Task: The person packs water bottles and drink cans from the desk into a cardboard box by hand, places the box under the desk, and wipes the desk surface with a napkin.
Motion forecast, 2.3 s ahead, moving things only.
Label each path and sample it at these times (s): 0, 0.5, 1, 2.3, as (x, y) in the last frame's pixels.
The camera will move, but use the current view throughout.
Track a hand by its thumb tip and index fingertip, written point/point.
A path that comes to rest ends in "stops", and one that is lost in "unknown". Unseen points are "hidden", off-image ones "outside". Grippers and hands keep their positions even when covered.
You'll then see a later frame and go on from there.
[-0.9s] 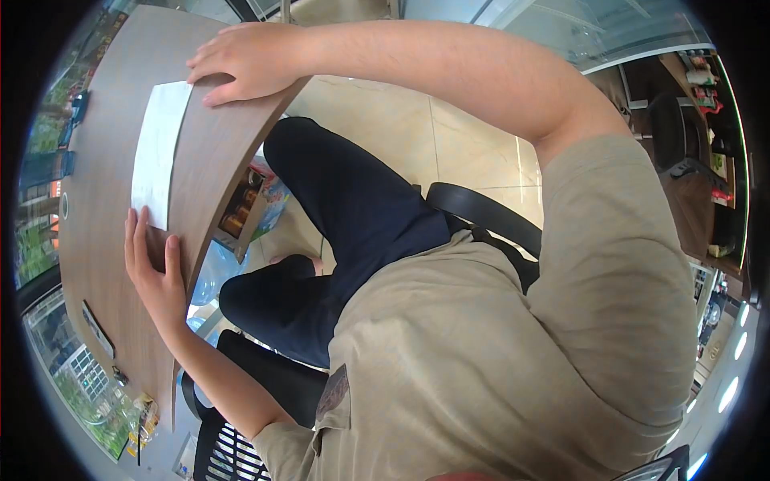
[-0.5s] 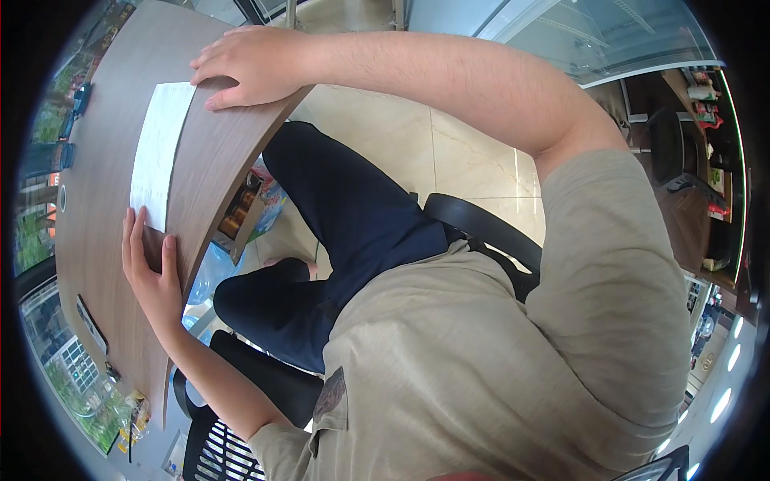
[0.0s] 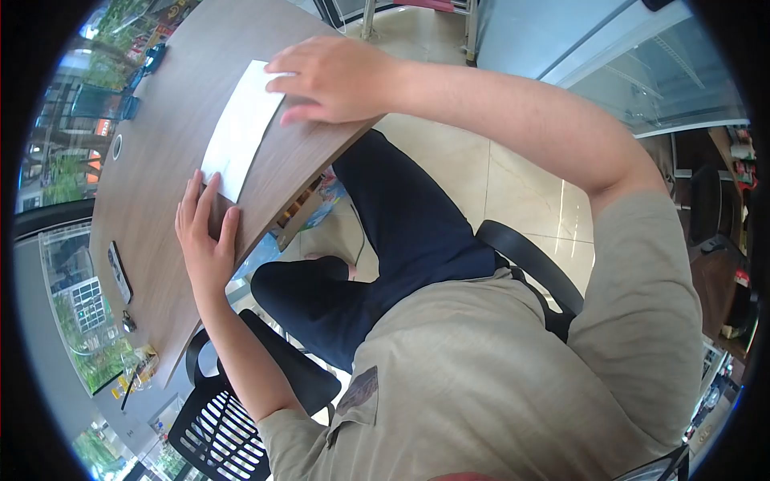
folded white napkin: (239, 130) (238, 41) (213, 40) (145, 222)
left hand: (232, 207)/(216, 177) (231, 209)/(202, 179) (215, 206)/(197, 190) (314, 369)/(291, 377)
right hand: (285, 121)/(272, 86) (226, 90)/(227, 48) (213, 55)/(230, 35) (305, 338)/(299, 337)

